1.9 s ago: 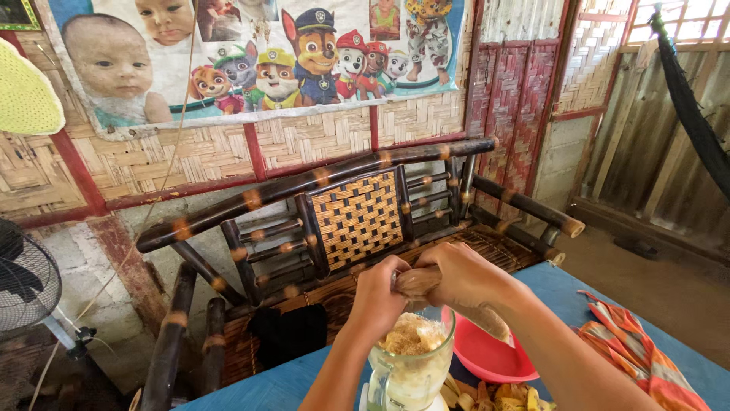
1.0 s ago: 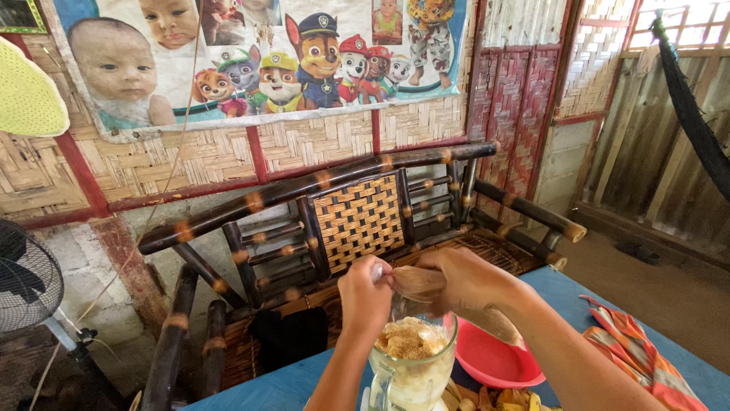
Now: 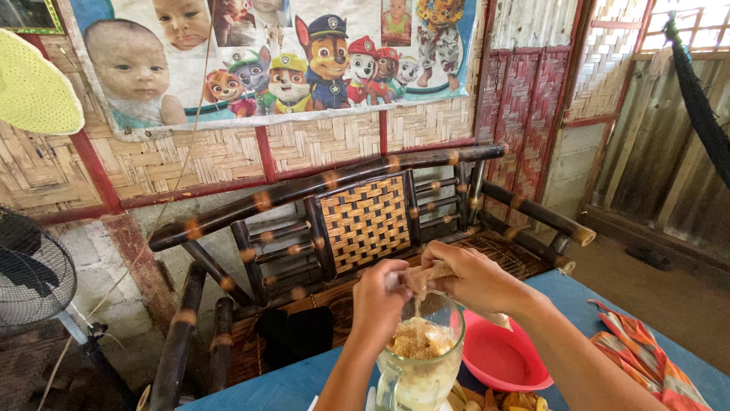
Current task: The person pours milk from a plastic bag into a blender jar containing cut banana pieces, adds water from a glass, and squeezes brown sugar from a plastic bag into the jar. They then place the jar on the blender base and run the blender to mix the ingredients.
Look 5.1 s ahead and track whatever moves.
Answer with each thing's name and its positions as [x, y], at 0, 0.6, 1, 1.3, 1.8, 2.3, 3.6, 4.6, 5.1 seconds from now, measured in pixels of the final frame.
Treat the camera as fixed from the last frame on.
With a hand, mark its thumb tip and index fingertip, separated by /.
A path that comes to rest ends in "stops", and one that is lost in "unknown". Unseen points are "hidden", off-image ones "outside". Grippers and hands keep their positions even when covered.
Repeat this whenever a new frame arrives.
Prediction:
clear plastic bag of brown sugar: [433, 277] [424, 277] [417, 276] [418, 275] [412, 279] [414, 281] [415, 274] [410, 265] [411, 284]
left hand: [407, 287]/[404, 267] [413, 296]/[405, 258] [400, 276]/[401, 268] [395, 279]/[399, 270] [409, 291]/[406, 270] [415, 295]/[408, 269] [413, 288]/[408, 268] [387, 283]/[383, 248] [395, 286]/[389, 261]
right hand: [430, 285]/[429, 265] [433, 282]/[428, 263] [436, 280]/[425, 260] [425, 280]/[424, 262] [429, 284]/[416, 268] [437, 284]/[416, 270] [426, 280]/[417, 263] [419, 273]/[415, 258] [415, 288]/[412, 272]

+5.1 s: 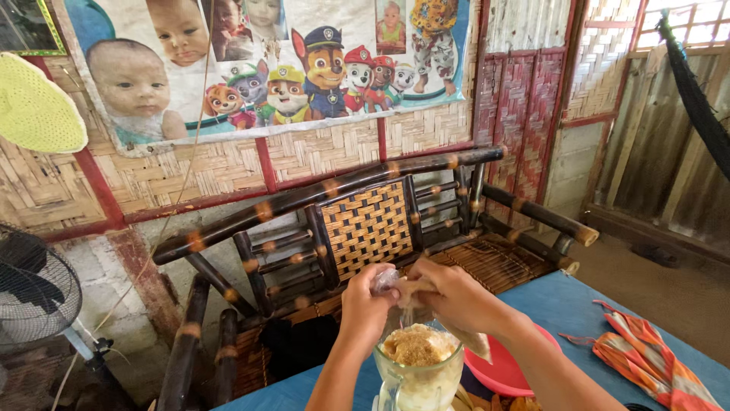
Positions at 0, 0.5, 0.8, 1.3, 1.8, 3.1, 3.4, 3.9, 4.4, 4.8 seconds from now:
clear plastic bag of brown sugar: [413, 290] [419, 286] [415, 286] [407, 280] [399, 276] [425, 282] [425, 282] [425, 280] [423, 282] [391, 286]
left hand: [397, 292]/[391, 267] [399, 292]/[397, 279] [397, 291]/[396, 276] [383, 288]/[383, 273] [384, 285]/[390, 269] [418, 303]/[417, 276] [420, 296]/[417, 277] [423, 299]/[415, 274] [413, 299]/[390, 260] [386, 295]/[376, 276]
right hand: [417, 294]/[413, 279] [425, 292]/[418, 274] [420, 295]/[411, 273] [410, 293]/[404, 271] [421, 288]/[407, 261] [441, 290]/[435, 281] [438, 291]/[433, 285] [441, 289]/[433, 279] [438, 283]/[419, 275] [413, 301]/[402, 288]

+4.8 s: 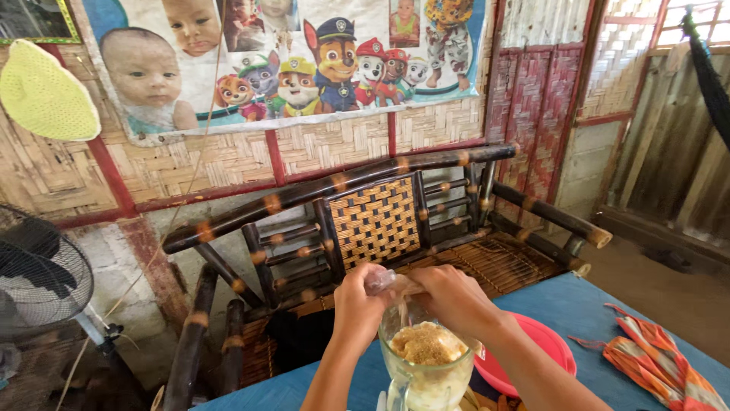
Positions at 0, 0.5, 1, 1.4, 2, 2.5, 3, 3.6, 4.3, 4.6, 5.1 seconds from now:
clear plastic bag of brown sugar: [399, 284] [399, 284] [424, 283] [434, 291] [445, 300] [468, 313] [445, 307] [426, 297] [414, 314] [416, 306] [421, 285]
left hand: [394, 293]/[384, 274] [389, 282]/[385, 282] [413, 285]/[408, 283] [415, 297]/[409, 289] [411, 300]/[412, 293] [416, 300]/[415, 295] [413, 301]/[412, 294] [397, 308]/[396, 303] [397, 315]/[397, 319] [401, 305]/[403, 306] [400, 282]/[400, 279]
right hand: [421, 300]/[411, 286] [423, 296]/[411, 279] [448, 289]/[432, 273] [454, 301]/[435, 277] [442, 317]/[432, 278] [448, 299]/[446, 290] [441, 298]/[436, 292] [440, 295]/[441, 288] [434, 314]/[430, 303] [432, 312]/[430, 302] [439, 292]/[438, 281]

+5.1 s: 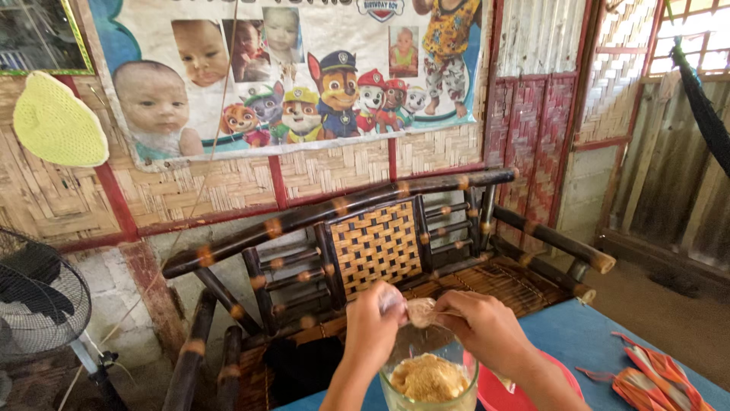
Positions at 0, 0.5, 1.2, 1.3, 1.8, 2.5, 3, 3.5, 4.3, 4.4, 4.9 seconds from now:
clear plastic bag of brown sugar: [423, 311] [445, 294] [437, 290] [438, 291] [441, 296] [434, 297] stops
left hand: [402, 307]/[402, 305] [418, 294]/[419, 271] [414, 291]/[417, 281] [413, 298]/[415, 275] [422, 301]/[420, 289] [426, 297]/[426, 290] [422, 304]/[416, 287] [417, 303]/[419, 294] [421, 310]/[423, 297] [415, 303]/[417, 294] [415, 303]/[419, 297]
right hand: [441, 318]/[440, 307] [446, 288]/[445, 279] [445, 286]/[445, 280] [447, 286]/[446, 280] [445, 297]/[440, 288] [443, 298]/[435, 291] [447, 295]/[442, 286] [445, 299]/[440, 290] stops

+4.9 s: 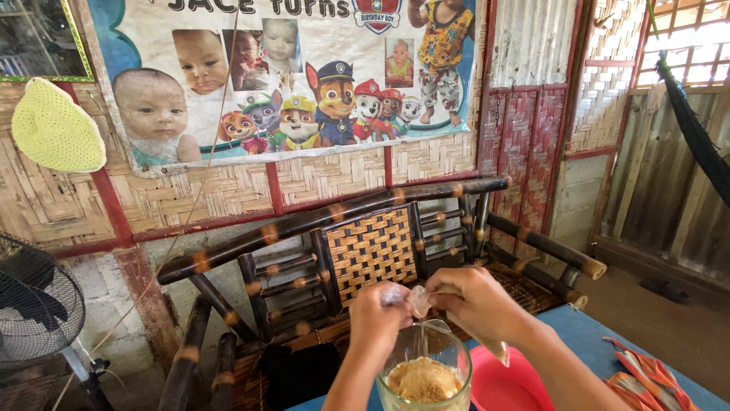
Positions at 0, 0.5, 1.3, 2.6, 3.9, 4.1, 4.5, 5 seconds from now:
clear plastic bag of brown sugar: [424, 301] [424, 306] [442, 323] [464, 339] [456, 325] [456, 324] [454, 330] [466, 346]
left hand: [409, 304]/[413, 298] [406, 301]/[405, 297] [411, 334]/[406, 323] [404, 312]/[407, 313] [413, 331]/[412, 325] [412, 327]/[414, 324] [409, 317]/[404, 306] [403, 314]/[402, 306]
right hand: [435, 299]/[429, 292] [430, 304]/[428, 296] [433, 324]/[428, 303] [431, 326]/[439, 318] [439, 324]/[435, 309] [430, 327]/[436, 315] [437, 333]/[437, 318] [427, 332]/[434, 322]

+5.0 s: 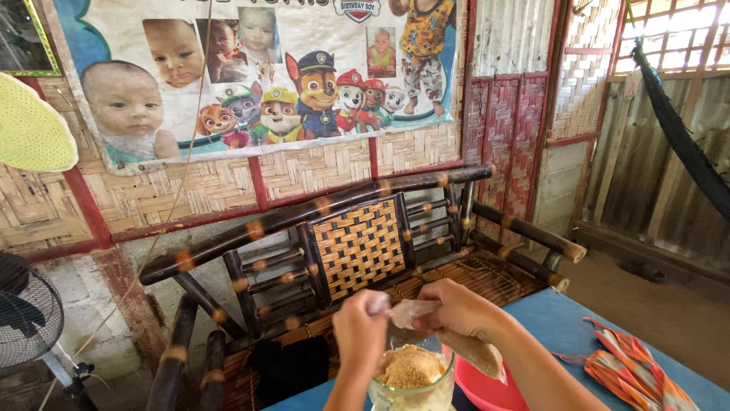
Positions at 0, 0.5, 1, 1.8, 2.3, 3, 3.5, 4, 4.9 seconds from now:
clear plastic bag of brown sugar: [453, 339] [457, 342] [451, 334] [446, 345] [447, 322] [383, 287] [295, 399] outside outside
left hand: [390, 310]/[389, 303] [399, 330]/[400, 318] [394, 328]/[393, 319] [402, 278]/[405, 276] [430, 244]/[431, 235] [403, 289]/[390, 280] outside/[287, 376] outside outside
right hand: [415, 327]/[422, 317] [413, 321]/[422, 319] [423, 343]/[420, 309] [417, 333]/[424, 323] [428, 280]/[442, 276] [366, 245]/[371, 209] [290, 373]/[303, 372] outside outside

